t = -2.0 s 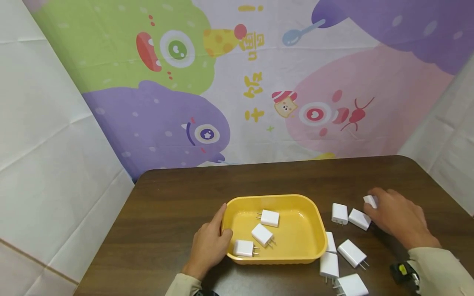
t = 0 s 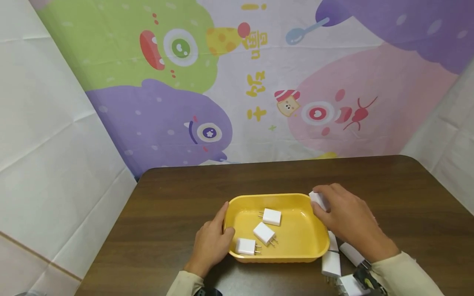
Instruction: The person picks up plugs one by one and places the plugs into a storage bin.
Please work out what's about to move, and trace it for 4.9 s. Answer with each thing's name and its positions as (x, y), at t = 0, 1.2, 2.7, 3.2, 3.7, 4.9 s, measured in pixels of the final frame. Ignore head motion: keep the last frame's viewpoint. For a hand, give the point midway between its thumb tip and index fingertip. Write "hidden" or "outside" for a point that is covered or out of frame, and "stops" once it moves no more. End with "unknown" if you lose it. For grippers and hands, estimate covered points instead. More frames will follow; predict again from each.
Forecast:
white charger plug: (318, 200) (298, 220) (291, 241) stops
right hand: (306, 196) (289, 215) (284, 228) (289, 225) (310, 221) (348, 246)

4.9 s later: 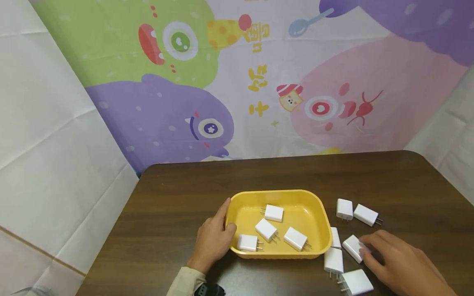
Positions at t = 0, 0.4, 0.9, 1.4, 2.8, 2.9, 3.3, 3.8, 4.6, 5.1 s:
white charger plug: (354, 248) (355, 247) (355, 247) (356, 249) (355, 247) (355, 247) (355, 244) (354, 241) (346, 230) (337, 221)
right hand: (351, 243) (347, 245) (342, 243) (341, 245) (341, 241) (341, 241) (341, 239) (342, 237) (335, 228) (328, 220)

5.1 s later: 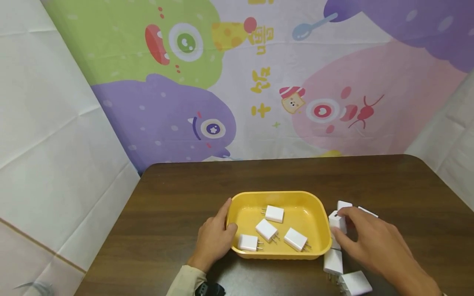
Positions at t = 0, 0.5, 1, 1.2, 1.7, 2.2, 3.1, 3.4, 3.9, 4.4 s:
white charger plug: (337, 222) (321, 218) (305, 214) (301, 213) (291, 209) (276, 207) (252, 214) (247, 219) stops
right hand: (328, 221) (313, 216) (297, 214) (294, 212) (284, 209) (270, 206) (248, 211) (247, 210) (250, 211) (257, 207)

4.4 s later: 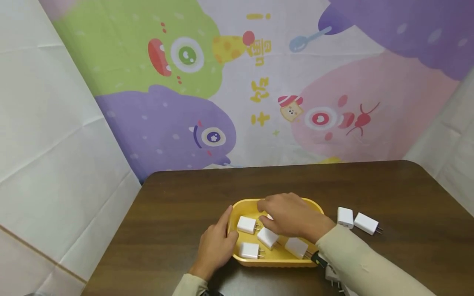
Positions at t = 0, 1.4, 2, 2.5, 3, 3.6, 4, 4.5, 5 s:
right hand: (257, 214) (306, 209) (322, 210) (330, 216) stops

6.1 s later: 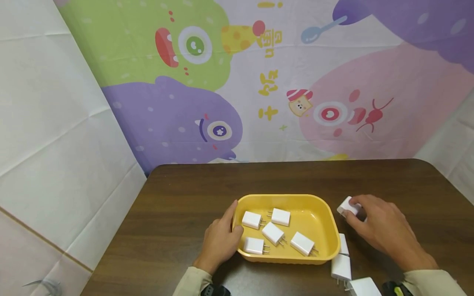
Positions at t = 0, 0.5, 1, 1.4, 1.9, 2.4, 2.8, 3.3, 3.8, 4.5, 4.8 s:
white charger plug: (349, 207) (342, 205) (331, 208) (321, 214) (316, 219) (315, 223) (315, 224) (315, 229) (319, 228) stops
right hand: (339, 206) (333, 203) (324, 207) (313, 213) (309, 218) (307, 221) (307, 223) (308, 222) (309, 221) (320, 222) (329, 230)

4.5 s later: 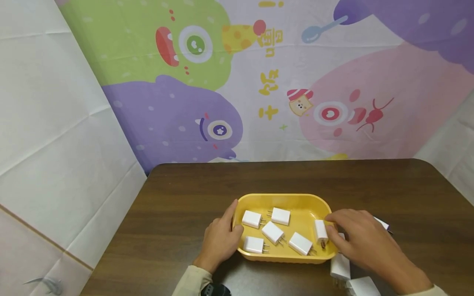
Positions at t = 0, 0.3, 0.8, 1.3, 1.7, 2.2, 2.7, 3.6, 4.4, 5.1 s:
right hand: (320, 221) (329, 230) (339, 244) (343, 258) (343, 269) (341, 278) (346, 284) (348, 288) unknown

